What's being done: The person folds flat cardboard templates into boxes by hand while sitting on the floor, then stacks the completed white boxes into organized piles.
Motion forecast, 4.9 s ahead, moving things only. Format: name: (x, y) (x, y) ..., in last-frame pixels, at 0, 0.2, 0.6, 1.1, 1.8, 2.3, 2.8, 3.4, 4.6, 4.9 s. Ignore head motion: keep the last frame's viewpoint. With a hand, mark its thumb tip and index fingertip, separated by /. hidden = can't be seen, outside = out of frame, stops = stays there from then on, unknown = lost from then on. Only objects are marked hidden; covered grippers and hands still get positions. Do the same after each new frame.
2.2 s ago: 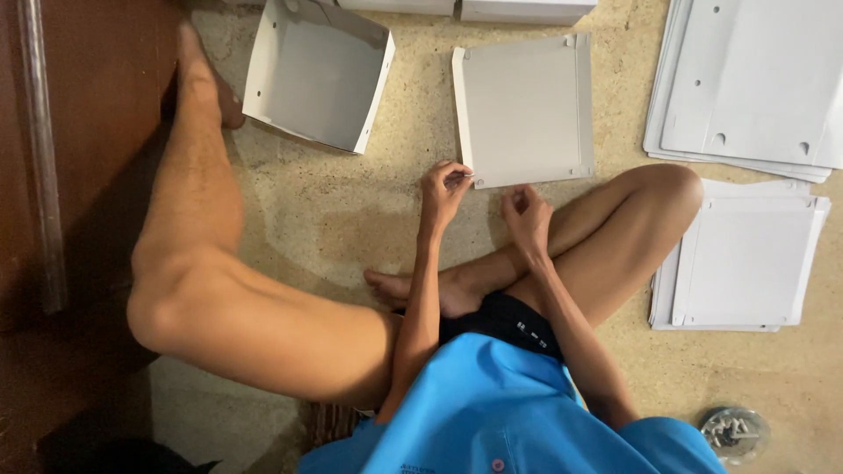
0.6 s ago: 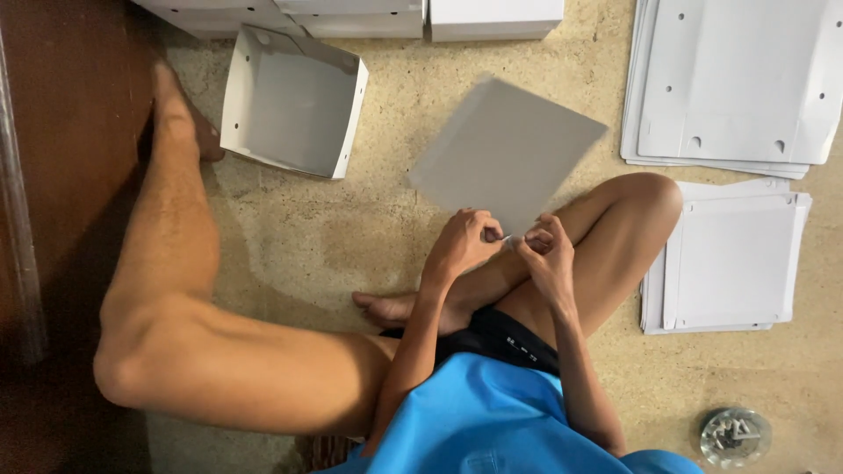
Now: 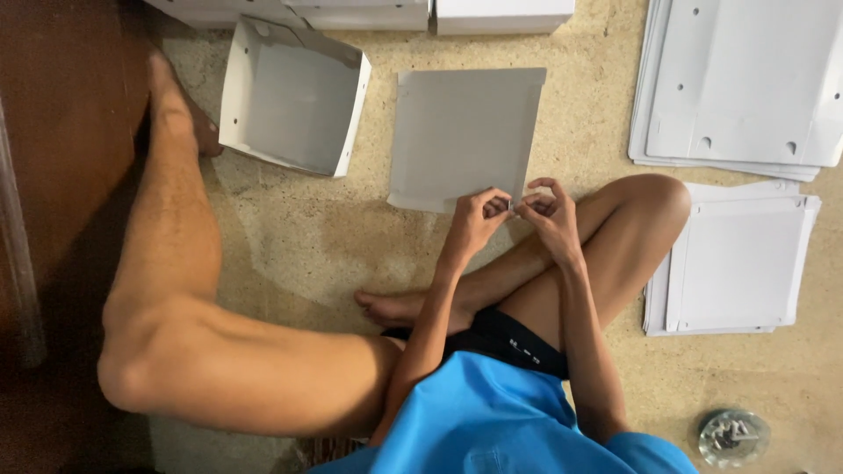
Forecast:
shallow white cardboard box lid: (466, 140) (462, 141) (460, 144) (456, 146) (456, 151) (449, 167) (445, 167) (445, 169) (444, 188) (445, 189)
left hand: (512, 210)/(514, 199) (509, 208)/(509, 200) (507, 206)/(507, 203) (502, 208)/(505, 206) (497, 217)/(499, 213) (500, 221)/(494, 194) (522, 117)/(523, 92) (515, 118)/(517, 104) (516, 160)/(515, 157) (515, 158)/(518, 156)
right hand: (515, 206)/(528, 185) (514, 205)/(524, 186) (511, 206)/(520, 186) (506, 213)/(512, 195) (504, 216)/(503, 210) (503, 206)/(508, 188) (506, 144)/(518, 134) (512, 161)/(517, 133) (520, 152)/(519, 156) (521, 153)/(519, 154)

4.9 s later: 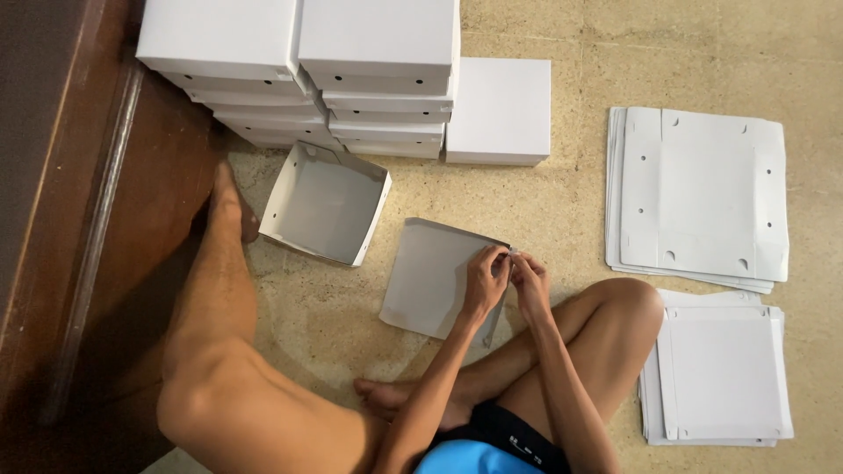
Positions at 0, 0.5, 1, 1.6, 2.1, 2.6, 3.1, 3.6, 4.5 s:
shallow white cardboard box lid: (447, 280) (446, 282) (449, 285) (447, 286) (452, 277) (455, 297) (441, 290) (436, 271) (438, 263)
left hand: (508, 257)/(510, 256) (510, 261)/(513, 260) (514, 267)/(515, 266) (514, 271)/(515, 267) (523, 297)/(523, 284) (489, 273)/(485, 263) (482, 261)/(480, 236) (503, 269)/(498, 268) (503, 280)/(503, 276)
right hand: (513, 254)/(511, 255) (517, 257)/(512, 257) (521, 268)/(520, 262) (519, 270)/(517, 266) (524, 270)/(519, 272) (494, 257)/(495, 228) (495, 267)/(486, 244) (511, 267)/(508, 256) (507, 279)/(513, 268)

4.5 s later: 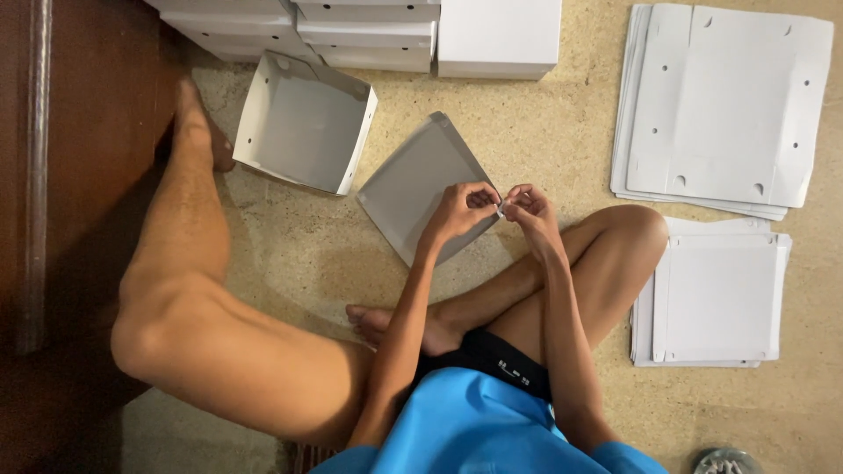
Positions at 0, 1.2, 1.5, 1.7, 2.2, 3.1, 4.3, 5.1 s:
shallow white cardboard box lid: (429, 190) (427, 191) (428, 191) (429, 193) (429, 193) (428, 196) (427, 218) (439, 221)
left hand: (498, 208)/(499, 203) (499, 213)/(496, 203) (500, 214)/(497, 206) (502, 214)/(497, 207) (502, 215)/(498, 204) (496, 219)/(495, 215) (481, 179)/(477, 173) (491, 180)/(489, 174)
right hand: (504, 206)/(511, 195) (499, 209)/(502, 200) (500, 211)/(504, 203) (501, 212)/(504, 203) (500, 212)/(502, 204) (500, 222)/(498, 209) (488, 192)/(487, 180) (495, 187)/(493, 177)

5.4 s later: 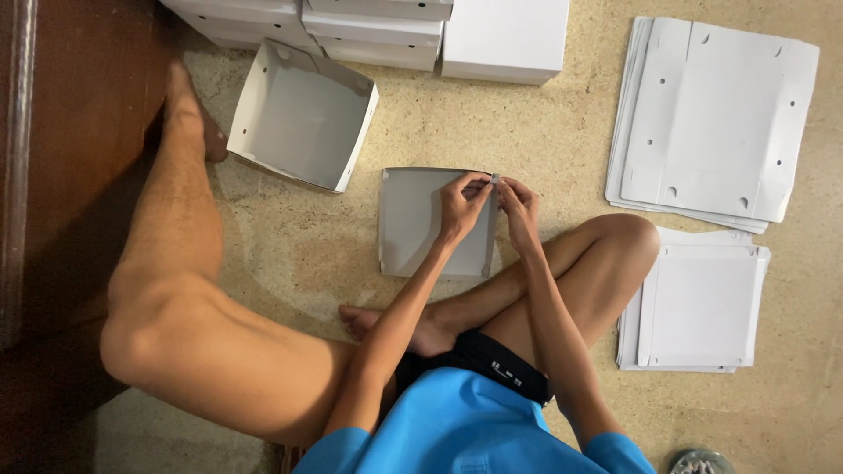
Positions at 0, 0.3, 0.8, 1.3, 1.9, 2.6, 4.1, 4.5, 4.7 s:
shallow white cardboard box lid: (437, 222) (438, 221) (440, 222) (440, 222) (438, 221) (452, 222) (403, 113) (522, 148) (559, 135)
deep white cardboard box base with holes: (303, 116) (303, 116) (303, 116) (303, 116) (303, 116) (303, 116) (444, 197) (517, 236) (517, 236)
left hand: (491, 185)/(491, 179) (493, 185)/(492, 179) (495, 184)/(496, 179) (499, 187)/(499, 184) (498, 189)/(499, 186) (526, 195)/(522, 177) (339, 159)/(307, 154) (471, 155)/(447, 145) (475, 163)/(453, 124)
right hand: (499, 181)/(494, 179) (499, 183)/(492, 179) (502, 182)/(494, 176) (504, 182)/(496, 175) (501, 183)/(496, 183) (502, 168)/(505, 165) (490, 224)/(503, 190) (586, 211)/(562, 184) (572, 206)/(576, 182)

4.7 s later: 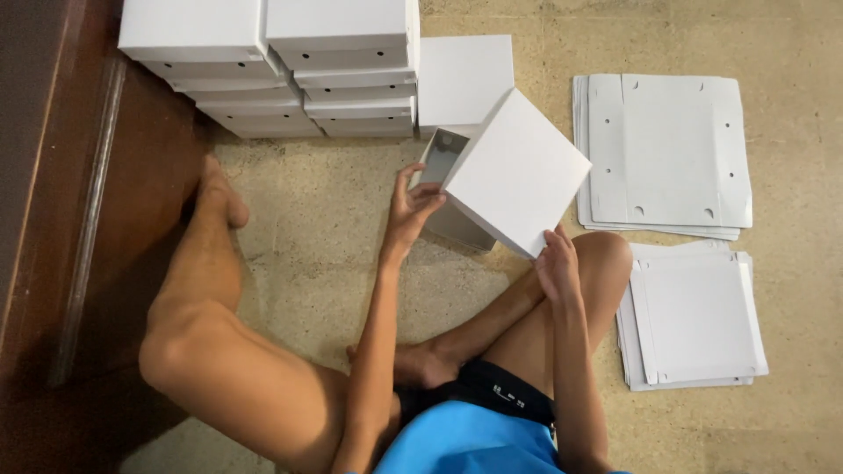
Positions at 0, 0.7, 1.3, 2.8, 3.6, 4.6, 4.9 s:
shallow white cardboard box lid: (518, 171) (475, 178) (473, 184) (472, 192) (472, 194) (470, 197) (464, 198)
deep white cardboard box base with holes: (454, 198) (454, 198) (454, 198) (448, 232) (447, 237) (446, 244) (430, 234)
left hand: (446, 198)/(426, 171) (403, 202)/(408, 202) (420, 214)/(416, 214) (428, 226)/(415, 225) (429, 229)/(418, 226) (428, 234)/(409, 223) (451, 189)/(407, 157)
right hand: (546, 232)/(547, 212) (520, 204)/(518, 187) (517, 211)/(529, 198) (512, 237)/(520, 235) (513, 237)/(520, 237) (517, 232)/(532, 211) (484, 177)/(511, 141)

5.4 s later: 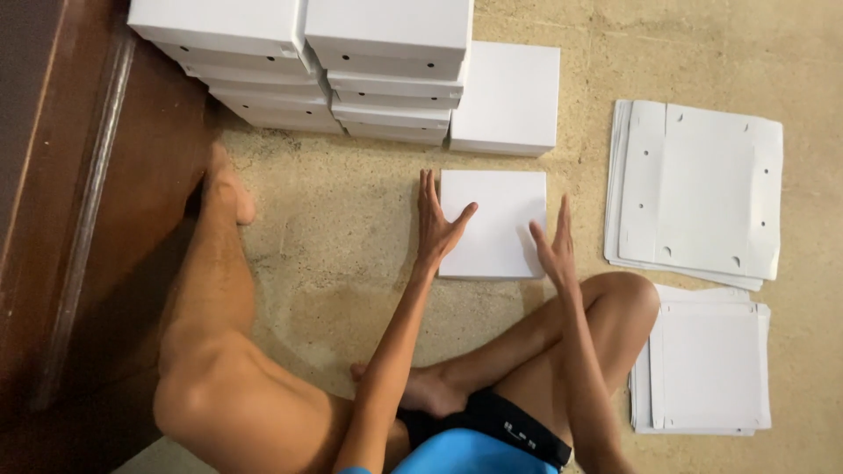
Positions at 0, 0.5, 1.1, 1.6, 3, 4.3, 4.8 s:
shallow white cardboard box lid: (493, 222) (489, 220) (487, 244) (491, 259) (515, 57) (770, 66) (770, 66)
deep white cardboard box base with holes: (491, 269) (483, 264) (481, 300) (489, 320) (504, 106) (719, 117) (719, 117)
left hand: (477, 206)/(430, 169) (474, 200)/(435, 167) (455, 203)/(420, 178) (457, 221)/(436, 196) (466, 212)/(446, 198) (601, 370)/(656, 400) (631, 263)/(656, 213)
right hand: (530, 224)/(566, 193) (531, 236)/(550, 214) (533, 239)/(549, 217) (530, 245)/(546, 221) (548, 80)/(568, 57) (721, 243)/(724, 238) (732, 241)/(764, 246)

